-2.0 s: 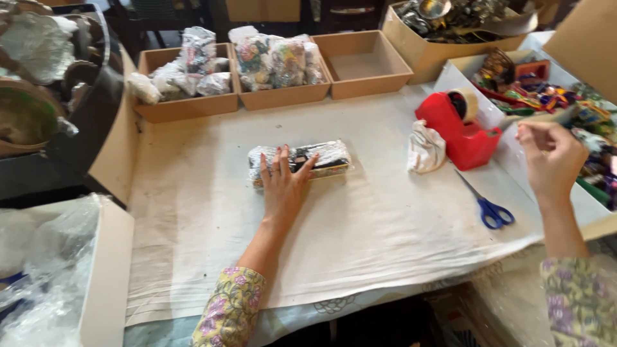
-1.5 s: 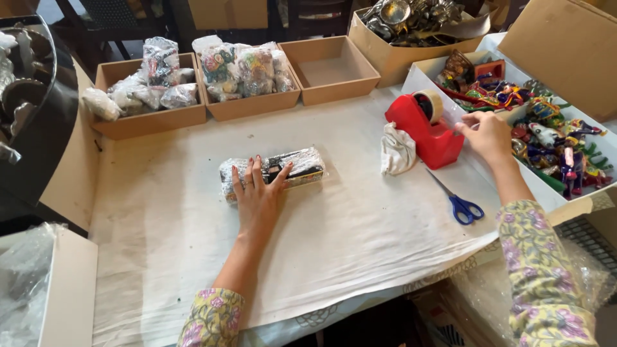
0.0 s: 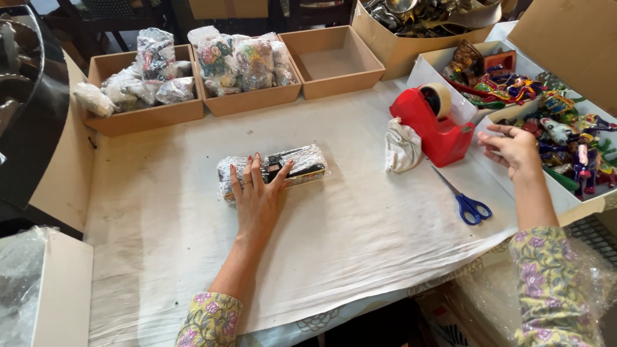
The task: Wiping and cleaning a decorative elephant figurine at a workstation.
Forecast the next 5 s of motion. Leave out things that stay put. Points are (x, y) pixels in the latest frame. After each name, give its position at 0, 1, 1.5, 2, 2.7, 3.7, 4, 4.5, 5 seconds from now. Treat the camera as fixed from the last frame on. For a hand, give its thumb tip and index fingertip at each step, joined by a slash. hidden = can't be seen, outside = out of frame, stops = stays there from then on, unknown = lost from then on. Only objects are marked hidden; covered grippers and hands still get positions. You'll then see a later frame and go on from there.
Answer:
strip of clear tape: (474, 125) (470, 145) (478, 146) (300, 150) (299, 166) (282, 153) (279, 154) (288, 156) (287, 159)
right hand: (481, 136)/(488, 129) (468, 146)/(482, 150) (467, 147)/(485, 146) (296, 156)/(304, 147) (311, 160)/(314, 144) (277, 153)/(285, 145) (273, 156)/(279, 147) (286, 157)/(293, 147) (285, 160)/(293, 148)

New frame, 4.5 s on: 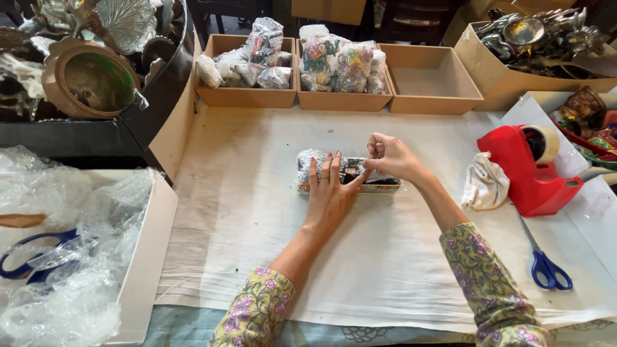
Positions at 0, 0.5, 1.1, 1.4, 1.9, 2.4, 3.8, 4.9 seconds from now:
left hand: (359, 187)/(369, 165) (358, 187)/(364, 169) (360, 186)/(351, 170) (360, 187)/(350, 171) (360, 187)/(351, 171) (359, 186)/(350, 170) (357, 184)/(347, 162) (355, 187)/(343, 158)
right hand: (364, 163)/(374, 155) (362, 165)/(373, 156) (360, 166)/(368, 155) (362, 169)/(380, 158) (371, 160)/(385, 151) (373, 167)/(368, 161) (348, 203)/(358, 159) (362, 187)/(347, 171)

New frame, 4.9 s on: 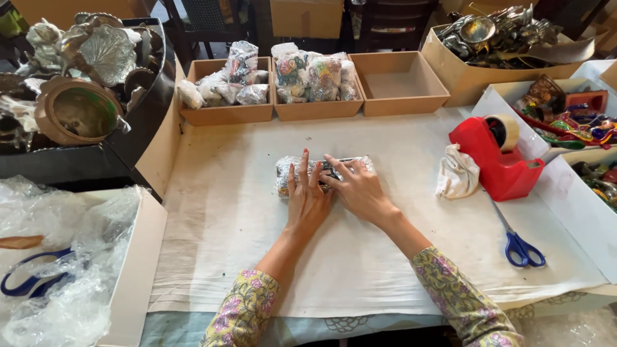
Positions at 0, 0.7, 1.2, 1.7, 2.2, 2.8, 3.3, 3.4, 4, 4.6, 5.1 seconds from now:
strip of clear tape: hidden hidden hidden hidden (525, 145) (524, 145) (547, 170) (544, 174) (536, 195) (361, 161) (329, 160)
left hand: (333, 189)/(317, 162) (319, 189)/(306, 158) stops
right hand: (339, 187)/(322, 173) (332, 189)/(325, 161) (515, 152)/(523, 140) (540, 151)/(546, 152) (525, 152)/(534, 154) (535, 147)/(535, 147) (543, 172)/(564, 173) (540, 174)/(560, 178) (531, 188)/(554, 189) (358, 156)/(366, 147) (324, 171)/(330, 159)

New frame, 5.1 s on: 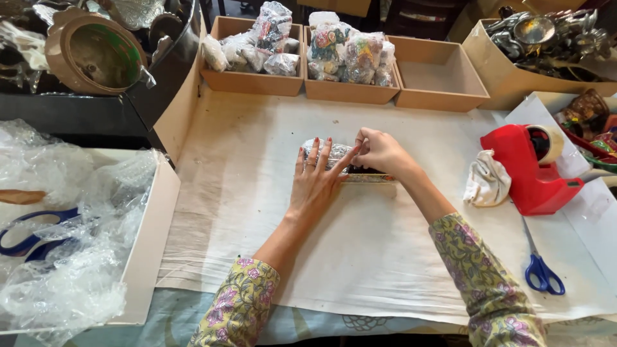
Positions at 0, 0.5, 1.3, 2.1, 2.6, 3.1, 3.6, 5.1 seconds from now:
bubble-wrapped decorative box: (347, 162) (355, 162) (356, 165) (367, 147) (363, 167) stops
left hand: (347, 176)/(350, 147) (348, 175)/(349, 150) (345, 176)/(352, 150) (315, 166)/(312, 134) (301, 150)/(296, 157) (347, 184)/(336, 150) (359, 151)/(346, 128) (326, 160)/(315, 148)
right hand: (353, 160)/(360, 149) (364, 166)/(359, 145) (381, 177)/(393, 149) (406, 165)/(420, 147) (432, 165)/(423, 156) (396, 175)/(395, 152) (392, 185)/(392, 160) (398, 170)/(416, 153)

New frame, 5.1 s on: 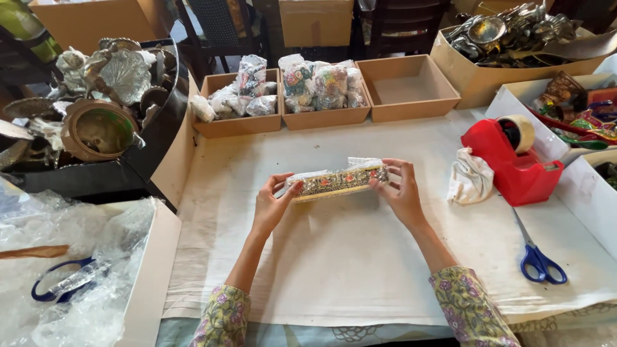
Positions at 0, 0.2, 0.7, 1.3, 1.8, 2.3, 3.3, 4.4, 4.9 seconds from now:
bubble-wrapped decorative box: (337, 181) (338, 183) (334, 188) (346, 167) (399, 85) (390, 81) (381, 87) stops
left hand: (300, 185)/(291, 176) (302, 184)/(292, 184) (297, 186)/(296, 176) (258, 184)/(257, 176) (313, 209)/(311, 196) (314, 212)/(313, 199) (316, 215)/(315, 203) stops
right hand: (370, 182)/(384, 164) (370, 178)/(386, 158) (371, 186)/(377, 163) (382, 181)/(388, 156) (420, 106)/(426, 108) (407, 81)/(410, 93) (378, 93)/(409, 80) (404, 102)/(429, 87) (459, 177)/(452, 170)

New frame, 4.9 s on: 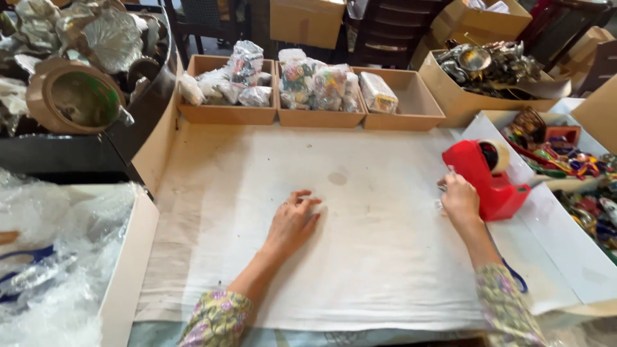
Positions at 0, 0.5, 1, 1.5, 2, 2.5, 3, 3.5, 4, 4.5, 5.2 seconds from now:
white cloth rag: (446, 196) (339, 213) (362, 205) (358, 211) (357, 201) (335, 202) (343, 200) (348, 201) stops
left hand: (317, 216)/(317, 202) (315, 208)/(308, 192) (354, 224)/(358, 213) (327, 202)/(334, 185) (346, 208)/(351, 188) (317, 199)/(323, 186) (319, 202)/(327, 189) (317, 205)/(325, 192) stops
right hand: (445, 191)/(439, 183) (340, 201)/(331, 192) (356, 192)/(352, 179) (349, 193)/(339, 188) (351, 198)/(347, 190) (468, 161)/(465, 150) (614, 222)/(615, 217) outside (598, 235)/(593, 224) (605, 257)/(600, 244) outside

